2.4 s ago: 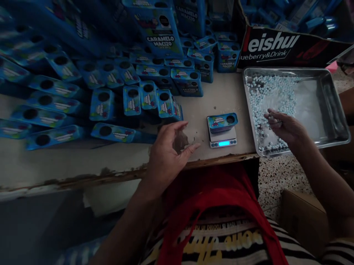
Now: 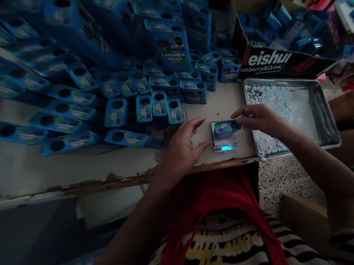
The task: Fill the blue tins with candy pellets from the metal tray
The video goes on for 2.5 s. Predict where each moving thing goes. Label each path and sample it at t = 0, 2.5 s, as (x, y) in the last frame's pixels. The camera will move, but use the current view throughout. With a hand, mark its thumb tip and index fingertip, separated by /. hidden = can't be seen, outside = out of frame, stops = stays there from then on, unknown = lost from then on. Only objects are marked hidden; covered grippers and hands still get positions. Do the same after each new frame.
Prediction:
right hand: (232, 123)/(232, 120) (274, 128)/(277, 127)

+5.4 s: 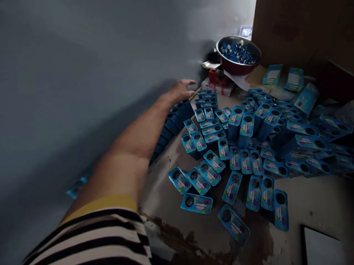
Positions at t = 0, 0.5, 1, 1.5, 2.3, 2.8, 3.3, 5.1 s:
blue candy tin: (315, 158) (315, 158) (315, 158) (315, 158) (315, 158) (315, 158) hidden (349, 253)

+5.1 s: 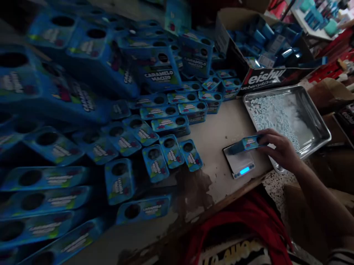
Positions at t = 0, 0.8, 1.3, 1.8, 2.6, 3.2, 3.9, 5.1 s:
blue candy tin: (245, 145) (240, 153) (240, 153) (242, 153) (272, 133) (250, 158) (256, 162) (268, 155)
right hand: (256, 147)/(257, 148) (275, 139)/(280, 130) (281, 129)/(282, 128) (275, 135)/(275, 133) (269, 123)/(267, 128) (276, 135)/(276, 133) (275, 140)/(277, 139) (275, 136)/(270, 138)

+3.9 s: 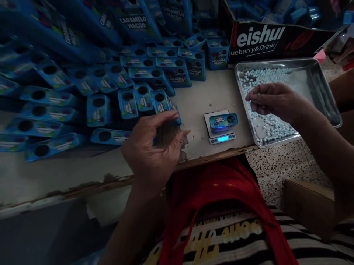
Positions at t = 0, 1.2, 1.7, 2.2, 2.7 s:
blue candy tin: (223, 123) (238, 117) (230, 114) (224, 120) (224, 120)
left hand: (189, 129)/(177, 111) (230, 121)/(235, 113) (221, 119)/(224, 109) (227, 127)/(216, 112) (191, 133)/(177, 113)
right hand: (244, 98)/(250, 101) (255, 102)/(252, 107) (242, 103)/(242, 109) (246, 112)/(245, 108) (231, 111)/(239, 113)

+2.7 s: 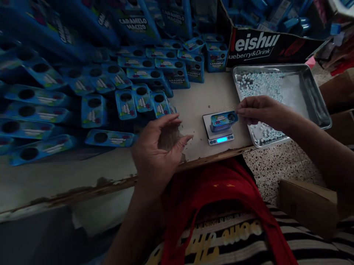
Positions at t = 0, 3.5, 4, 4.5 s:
blue candy tin: (133, 18) (220, 121) stops
right hand: (231, 112)/(239, 114) (225, 123)/(229, 122) (254, 117)/(255, 103) unknown

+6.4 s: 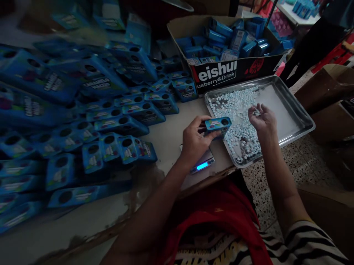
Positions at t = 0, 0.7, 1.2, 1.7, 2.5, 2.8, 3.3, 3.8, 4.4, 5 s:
blue candy tin: (217, 126) (192, 150) stops
left hand: (220, 132)/(213, 122) (181, 165)/(170, 149) (158, 179)/(145, 164) (178, 170)/(165, 154) (170, 173)/(162, 157) (168, 175)/(162, 161) (175, 171)/(166, 156) (184, 166)/(172, 148) (189, 160)/(177, 147) (190, 155)/(179, 139)

